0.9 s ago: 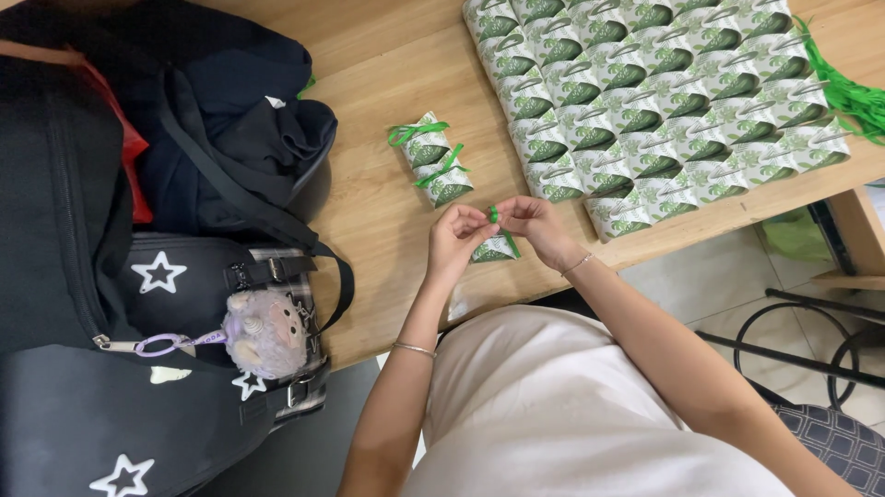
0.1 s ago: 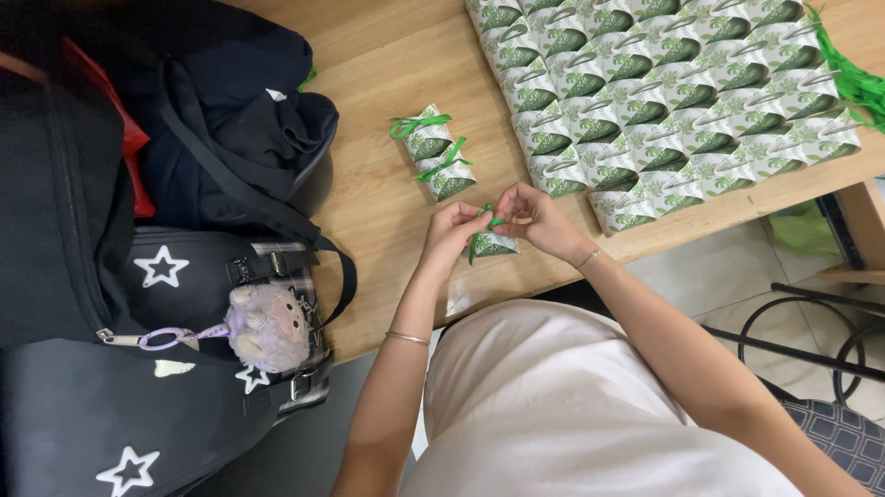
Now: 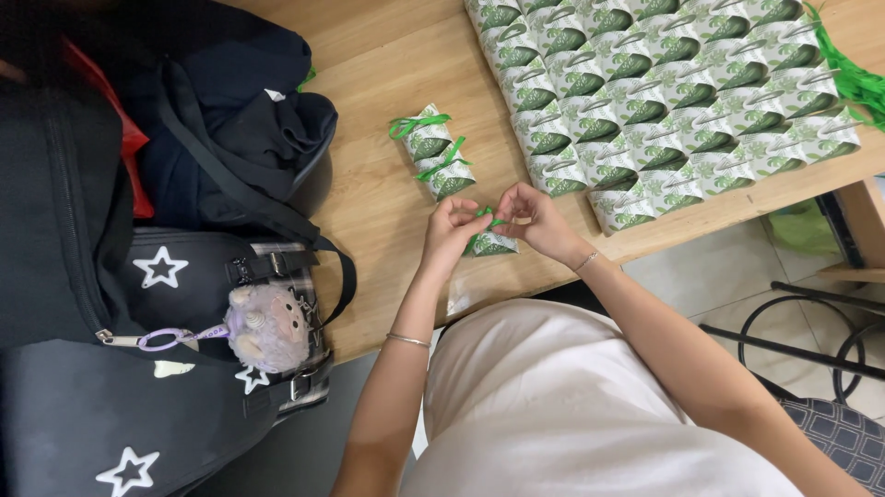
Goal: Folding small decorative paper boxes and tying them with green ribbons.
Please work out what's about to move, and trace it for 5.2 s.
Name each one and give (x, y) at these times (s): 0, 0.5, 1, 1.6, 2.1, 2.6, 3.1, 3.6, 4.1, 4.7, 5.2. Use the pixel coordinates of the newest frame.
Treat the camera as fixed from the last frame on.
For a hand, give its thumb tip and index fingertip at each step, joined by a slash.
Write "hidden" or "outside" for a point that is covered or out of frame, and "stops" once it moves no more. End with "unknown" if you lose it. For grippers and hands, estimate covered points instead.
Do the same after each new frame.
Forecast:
green and white patterned paper box: (491, 242) (494, 244) (487, 243) (490, 238) (489, 233) (467, 219) (460, 212) (453, 197) (424, 179) stops
green ribbon: (491, 218) (502, 222) (496, 219) (492, 222) (488, 223) (463, 206) (458, 201) (452, 184) (419, 166) stops
left hand: (488, 217)/(476, 206) (490, 231)/(485, 225) (488, 227)/(490, 224) (476, 221)/(474, 216) (458, 223)/(447, 227) (434, 213)/(427, 222) (485, 257)/(448, 197) (468, 215)/(427, 157) (502, 197)/(464, 156) (662, 211)/(662, 189) (679, 218)/(678, 207)
right hand: (496, 233)/(502, 213) (498, 232)/(503, 212) (504, 230)/(506, 225) (509, 227)/(510, 225) (515, 227)/(524, 217) (489, 201)/(498, 191) (526, 217)/(530, 208) (575, 257)/(573, 247) (653, 253)/(654, 244) outside (852, 103)/(859, 97)

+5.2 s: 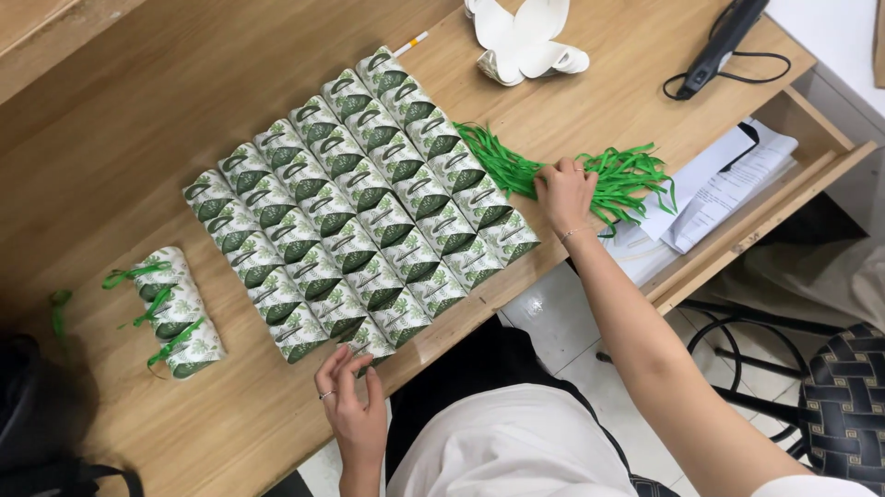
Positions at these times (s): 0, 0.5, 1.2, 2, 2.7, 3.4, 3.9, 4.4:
green and white patterned paper box: (299, 334) (299, 334) (299, 334) (285, 353) (297, 377) (230, 428) stops
green ribbon: hidden (558, 151) (305, 390) (314, 412) (309, 405) (241, 422) (227, 407) (197, 410)
left hand: (370, 371)/(367, 359) (386, 356)/(386, 345) (345, 408)/(348, 403) (260, 374)/(253, 361) (263, 401)/(264, 394) (179, 422)/(192, 423) (204, 422)/(181, 389) (186, 423)/(190, 412)
right hand: (537, 182)/(538, 176) (555, 143)/(554, 146) (310, 398)/(305, 398) (309, 369)/(311, 365) (289, 394)/(290, 390) (279, 405)/(269, 406) (252, 393)/(251, 394) (214, 398)/(217, 405)

